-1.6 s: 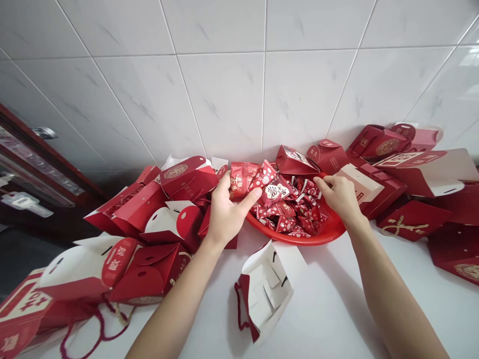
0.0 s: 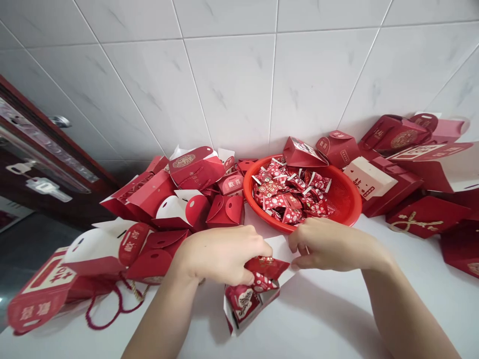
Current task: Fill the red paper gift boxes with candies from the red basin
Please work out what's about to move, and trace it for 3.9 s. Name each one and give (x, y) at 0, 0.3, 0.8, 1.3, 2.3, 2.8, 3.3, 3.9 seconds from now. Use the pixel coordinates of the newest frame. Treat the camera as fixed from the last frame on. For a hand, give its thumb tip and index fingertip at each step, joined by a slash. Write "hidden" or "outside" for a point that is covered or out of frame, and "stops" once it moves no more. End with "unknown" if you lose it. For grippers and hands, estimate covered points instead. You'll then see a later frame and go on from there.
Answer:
red gift box with red cord handles: (256, 291) (253, 299) (267, 283) (268, 291) (268, 286) (266, 288) stops
bunch of red candy packets: (256, 284) (256, 290) (267, 282) (267, 292) (263, 301) (259, 301) stops
left hand: (248, 276)/(247, 273) (242, 277)/(248, 284) (261, 260)/(263, 272) (262, 266)/(262, 282) (254, 275)/(260, 279) (255, 282)/(258, 282) unknown
right hand: (298, 263)/(301, 264) (301, 247)/(304, 252) (312, 241)/(315, 245) (311, 241)/(312, 247) (306, 243)/(310, 250) stops

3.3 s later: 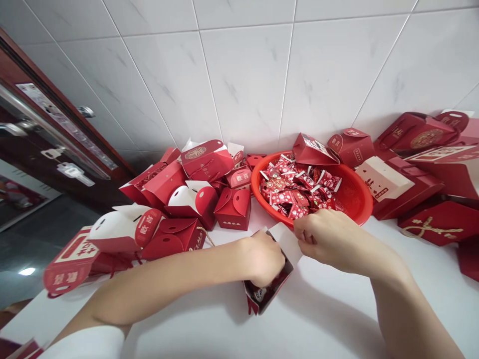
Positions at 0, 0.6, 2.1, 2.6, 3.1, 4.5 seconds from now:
red gift box with red cord handles: (269, 277) (268, 278) (264, 269) stops
bunch of red candy packets: (262, 289) (263, 287) (265, 270) stops
right hand: (313, 238)/(316, 246) (312, 239)/(315, 247) (333, 169)/(355, 185) (321, 210)/(301, 213) (304, 213)/(286, 221) (297, 193)/(291, 190)

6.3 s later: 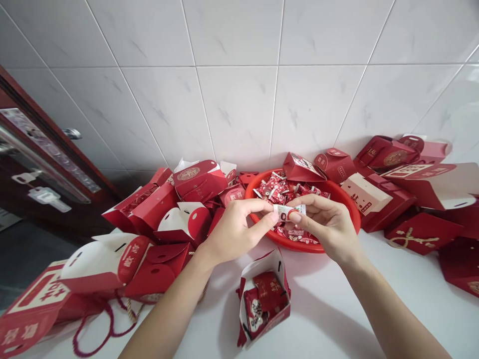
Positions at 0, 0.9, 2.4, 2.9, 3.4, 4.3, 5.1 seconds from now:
red gift box with red cord handles: (263, 299) (263, 299) (269, 305) (273, 295) (274, 294) (270, 304) (271, 297)
small white and red wrapped candy: (289, 213) (285, 210) hidden (259, 310) (259, 310) hidden hidden
left hand: (280, 214)/(282, 226) (275, 208)/(270, 226) (251, 254)/(256, 264) (255, 252)/(259, 267) (261, 297)/(271, 277) (272, 278)/(270, 261) (265, 280)/(257, 278)
right hand: (291, 215)/(289, 210) (294, 213)/(297, 222) unknown

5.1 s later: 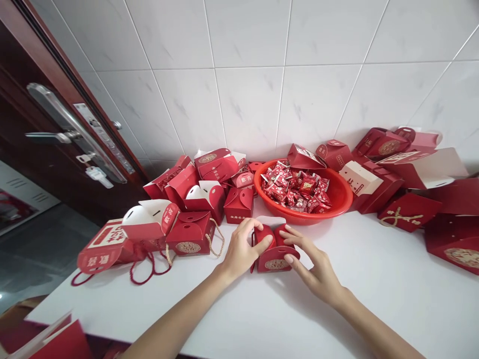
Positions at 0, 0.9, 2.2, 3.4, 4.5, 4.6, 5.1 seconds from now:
left hand: (269, 235)/(263, 234) (274, 253)/(263, 219) (273, 269)/(272, 234) (282, 274)/(283, 236) (264, 246)/(274, 230) (276, 260)/(283, 237) (280, 263)/(282, 243)
right hand: (286, 255)/(282, 242) (287, 251)/(284, 226) (288, 252)/(282, 226) (292, 249)/(288, 223) (289, 248)/(286, 226) (289, 247)/(287, 225) (296, 241)/(292, 227)

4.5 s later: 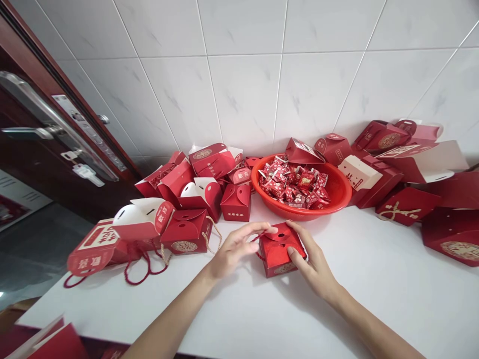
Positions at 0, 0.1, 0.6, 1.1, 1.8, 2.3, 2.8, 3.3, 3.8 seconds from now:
red gift box with red cord handles: (281, 249) (282, 248) (280, 245) (280, 244) (293, 245) (295, 246) (288, 250) (291, 253) (291, 255)
left hand: (262, 245)/(272, 228) (275, 259)/(282, 234) (279, 261)/(280, 241) (280, 262)/(281, 244) (268, 243)/(268, 229) (280, 215)/(286, 214) (278, 238)/(291, 220) (287, 238)/(290, 229) (285, 238)/(289, 226)
right hand: (288, 245)/(285, 223) (288, 245)/(286, 222) (295, 239)/(290, 224) (290, 242)/(290, 225) (313, 250)/(305, 231) (302, 267)/(315, 239) (296, 268)/(302, 237) (307, 253)/(298, 236) (308, 254)/(297, 236)

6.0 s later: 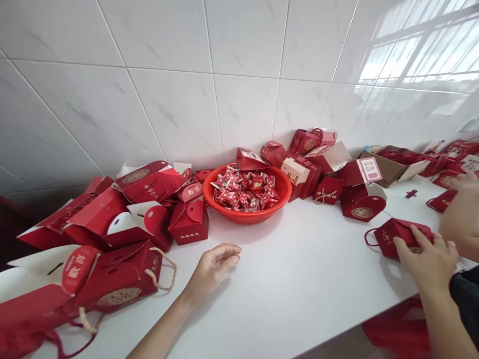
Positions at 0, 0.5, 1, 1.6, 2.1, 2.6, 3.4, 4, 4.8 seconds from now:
red gift box with red cord handles: (402, 239) (406, 220) (421, 222) (421, 222) (421, 222) (421, 222) (421, 222) (421, 222) hidden
open red gift box with gold emblem: (362, 202) (362, 202) (359, 212) (320, 229) (316, 231) (316, 231) (316, 231) (271, 242) (233, 255)
red gift box with white square label: (361, 172) (361, 172) (361, 172) (361, 172) (359, 214) (340, 208) (312, 199) stops
left hand: (242, 257)/(242, 254) (244, 260)/(243, 258) (244, 261)/(244, 261) (245, 265)/(246, 266) (247, 267)/(247, 268) (249, 268)/(249, 269) (249, 269)/(249, 271) (247, 262)/(245, 245) (223, 249)/(228, 258)
right hand: (400, 229)/(409, 225) (400, 204)/(408, 203) (369, 198)/(378, 203) (326, 229)/(332, 228) (362, 206)/(367, 207) unknown

